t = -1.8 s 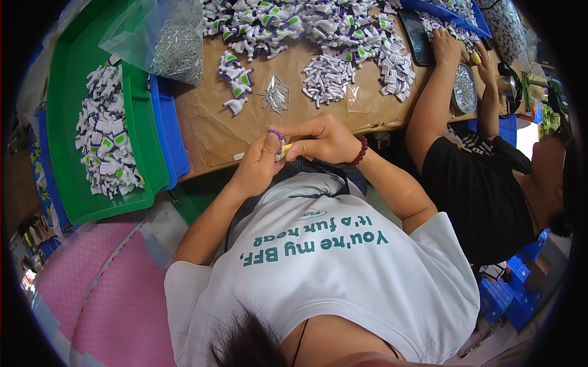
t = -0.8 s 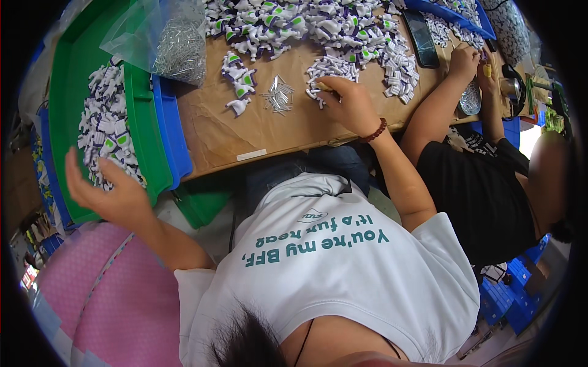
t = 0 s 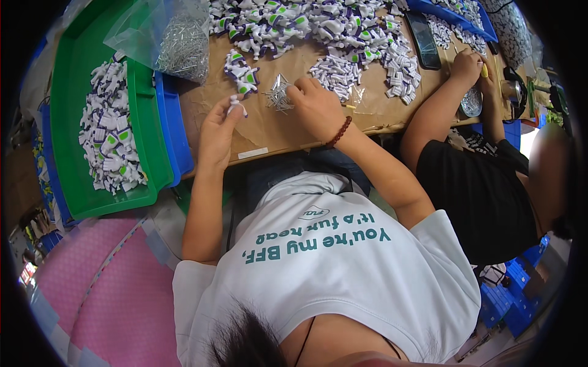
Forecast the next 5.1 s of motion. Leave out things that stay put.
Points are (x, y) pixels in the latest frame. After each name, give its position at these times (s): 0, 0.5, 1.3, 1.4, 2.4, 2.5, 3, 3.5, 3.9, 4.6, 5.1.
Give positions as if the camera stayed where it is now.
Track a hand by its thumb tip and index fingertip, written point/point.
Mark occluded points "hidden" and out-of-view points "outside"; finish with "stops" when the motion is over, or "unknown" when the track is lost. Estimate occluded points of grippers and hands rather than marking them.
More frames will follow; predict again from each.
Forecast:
small yellow hand tool: hidden hidden (310, 103) (309, 102) (311, 88) (306, 93) (307, 89) (319, 90) (321, 96) (317, 113) (311, 126)
white and purple toy torso: (236, 104) (271, 117) (275, 109) (275, 109) (265, 110) (266, 111) (274, 112) (279, 110) (284, 112) (283, 120) (283, 123)
slim white toy limb: hidden hidden hidden hidden hidden hidden hidden (294, 102) (297, 108) (297, 117) (294, 120)
left hand: (240, 110)/(239, 100) (267, 119)/(270, 113) (269, 111)/(271, 103) (270, 112)/(272, 103) (268, 112)/(267, 104) (269, 114)/(268, 106) (275, 113)/(278, 106) (277, 109)/(283, 105) (276, 110)/(286, 109) (284, 119)/(288, 111) (290, 131)/(292, 120)
right hand: (296, 104)/(295, 99) (294, 100)/(289, 92) (298, 111)/(296, 104) (298, 111)/(296, 104) (318, 91)/(317, 85) (314, 94)/(315, 88) (315, 92)/(314, 84) (300, 99)/(298, 99) (302, 106)/(298, 105) (304, 122)/(299, 112) (313, 126)/(300, 116)

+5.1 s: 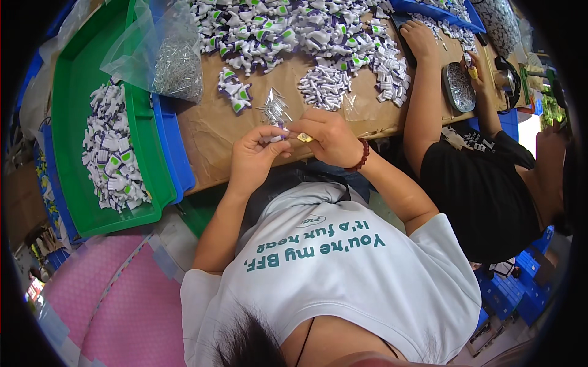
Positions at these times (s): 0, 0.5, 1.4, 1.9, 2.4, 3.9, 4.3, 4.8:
small yellow hand tool: (304, 138) (325, 114) (368, 77) (327, 102) (323, 113) (286, 157) (279, 158) (299, 111)
white and purple toy torso: (277, 137) (274, 129) (281, 129) (279, 127) (281, 129) (278, 150) (271, 153) (241, 143)
white toy limb with purple tip: hidden hidden hidden (292, 109) (294, 122) hidden hidden (245, 155)
left hand: (285, 144)/(285, 133) (272, 131)/(274, 120) (278, 129)/(282, 120) (276, 127)/(280, 119) (276, 128)/(279, 123) (272, 139)/(290, 157) (266, 144)/(282, 153) (224, 133)/(249, 145)
right hand: (307, 138)/(292, 129) (323, 111)/(316, 102) (358, 76)/(356, 65) (296, 110)/(296, 103) (299, 124)/(298, 120) (291, 159)/(275, 137) (283, 160)/(269, 141) (298, 115)/(286, 108)

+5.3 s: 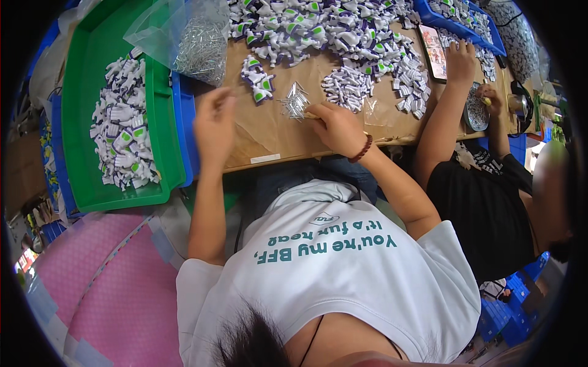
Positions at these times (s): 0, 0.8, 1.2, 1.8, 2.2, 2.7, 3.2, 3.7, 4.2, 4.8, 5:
small yellow hand tool: (311, 115) (313, 107) (319, 114) (320, 111) (355, 105) (364, 103) (340, 119) (332, 133) (331, 130) (326, 140) (331, 138)
white and purple toy torso: (262, 95) (246, 114) (287, 119) (289, 119) (283, 116) (298, 125) (306, 125) (306, 128) (306, 127) (303, 126) (308, 125)
slim white toy limb: hidden hidden hidden hidden hidden hidden (319, 122) (314, 129) (308, 136) (315, 132) (317, 130)
left hand: (231, 102)/(228, 92) (239, 102)/(253, 104) (288, 121)/(290, 110) (292, 121)/(293, 111) (286, 119)/(290, 107) (299, 125)/(301, 118) (304, 123)/(309, 119) (299, 124)/(308, 125) (313, 141)/(315, 128) (310, 134)/(311, 125) (303, 126)/(306, 116)
right hand: (314, 121)/(310, 112) (309, 116)/(307, 111) (304, 122)/(302, 116) (302, 123)/(303, 114) (351, 111)/(350, 103) (354, 112)/(354, 103) (326, 127)/(325, 119) (331, 132)/(325, 126) (327, 134)/(320, 122) (331, 139)/(321, 130) (331, 139)/(324, 130)

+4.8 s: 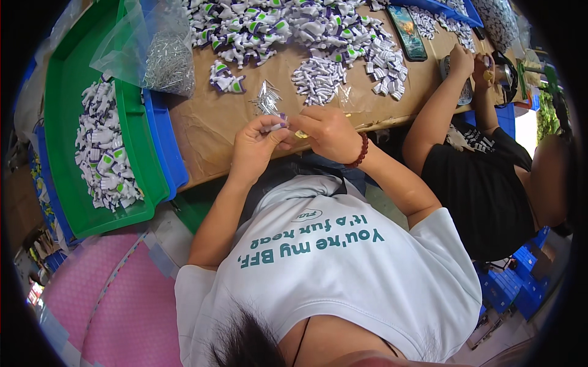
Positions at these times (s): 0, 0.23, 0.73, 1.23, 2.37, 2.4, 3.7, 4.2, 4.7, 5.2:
small yellow hand tool: (301, 134) (306, 132) (316, 114) (327, 95) (316, 108) (314, 109) (282, 150) (267, 124) (290, 114) (305, 104)
white and purple toy torso: (276, 124) (281, 122) (280, 123) (277, 118) (277, 124) (277, 123) (273, 143) (199, 129) hidden hidden
slim white toy limb: (289, 128) (291, 126) (296, 122) (292, 115) (288, 133) (288, 133) hidden hidden hidden hidden
white toy limb with purple tip: hidden hidden hidden (295, 97) (292, 118) (292, 118) hidden hidden hidden hidden
left hand: (284, 131)/(284, 122) (276, 124)/(278, 113) (277, 125)/(281, 117) (271, 120)/(276, 112) (282, 127)/(279, 119) (281, 128)/(278, 119) (266, 130)/(277, 156) (171, 127)/(203, 125) (205, 102)/(201, 89) (223, 87)/(217, 76)
right hand: (306, 133)/(295, 125) (307, 132)/(298, 124) (369, 68)/(378, 67) (302, 99)/(296, 88) (298, 118)/(296, 114) (297, 118)/(295, 114) (281, 159)/(265, 129) (261, 149)/(245, 120) (283, 130)/(273, 116) (302, 112)/(299, 102)

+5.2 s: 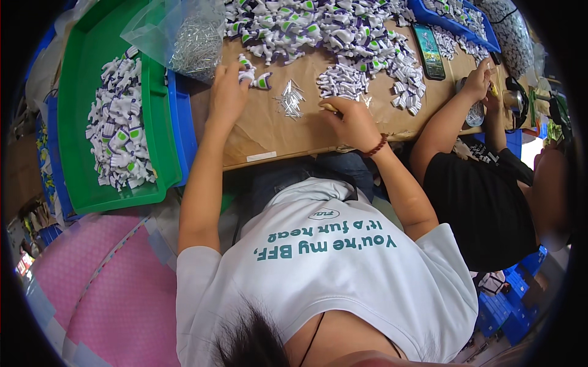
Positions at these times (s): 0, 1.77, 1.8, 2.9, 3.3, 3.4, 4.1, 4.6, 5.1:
small yellow hand tool: (328, 107) (310, 104) (311, 104) (373, 83) (376, 83) (371, 87) (333, 110) (331, 121) (343, 122)
white and purple toy torso: (246, 74) (282, 109) (282, 109) (294, 110) (298, 115) (302, 113) (303, 117) (304, 119) (302, 122)
slim white toy limb: hidden hidden hidden hidden hidden (356, 91) (315, 111) (315, 118) (315, 124)
left hand: (249, 80)/(244, 69) (279, 110)/(282, 105) (280, 110)/(282, 105) (295, 114)/(298, 102) (299, 118)/(300, 108) (300, 115)/(303, 107) (298, 116)/(303, 112) (295, 117)/(303, 116) (300, 122)/(303, 117)
right hand: (324, 115)/(322, 104) (303, 120)/(300, 95) (303, 120)/(300, 94) (369, 92)/(373, 81) (369, 93)/(370, 84) (358, 95)/(358, 86) (323, 117)/(320, 110) (330, 122)/(323, 115) (340, 121)/(335, 111)

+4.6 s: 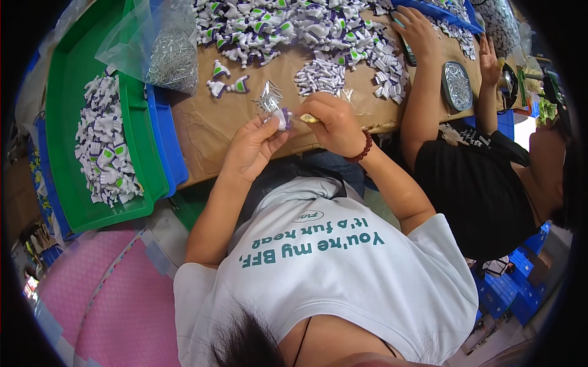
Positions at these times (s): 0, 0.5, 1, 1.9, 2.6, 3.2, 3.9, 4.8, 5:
small yellow hand tool: (309, 118) (323, 119) (377, 71) (319, 95) (316, 114) (298, 109) (287, 148) (295, 96) (290, 86)
white and purple toy torso: (282, 119) (281, 122) (284, 124) (276, 114) (281, 127) (266, 124) (278, 142) hidden hidden
slim white toy limb: (294, 117) (295, 123) (300, 124) (293, 116) (288, 137) hidden hidden hidden hidden
white toy limb with purple tip: hidden hidden hidden (291, 104) (295, 123) (264, 139) hidden hidden hidden
left hand: (273, 118)/(281, 116) (279, 122)/(282, 117) (283, 123)/(284, 117) (271, 115)/(277, 112) (282, 127)/(283, 119) (263, 116)/(276, 125) (270, 128)/(288, 151) (155, 103)/(143, 87) (229, 94)/(236, 74)
right hand: (308, 119)/(300, 114) (320, 118)/(314, 108) (381, 78)/(383, 77) (298, 108)/(295, 101) (303, 124)/(299, 117) (299, 121)/(286, 96) (288, 155)/(272, 126) (293, 105)/(289, 95) (290, 93)/(288, 85)

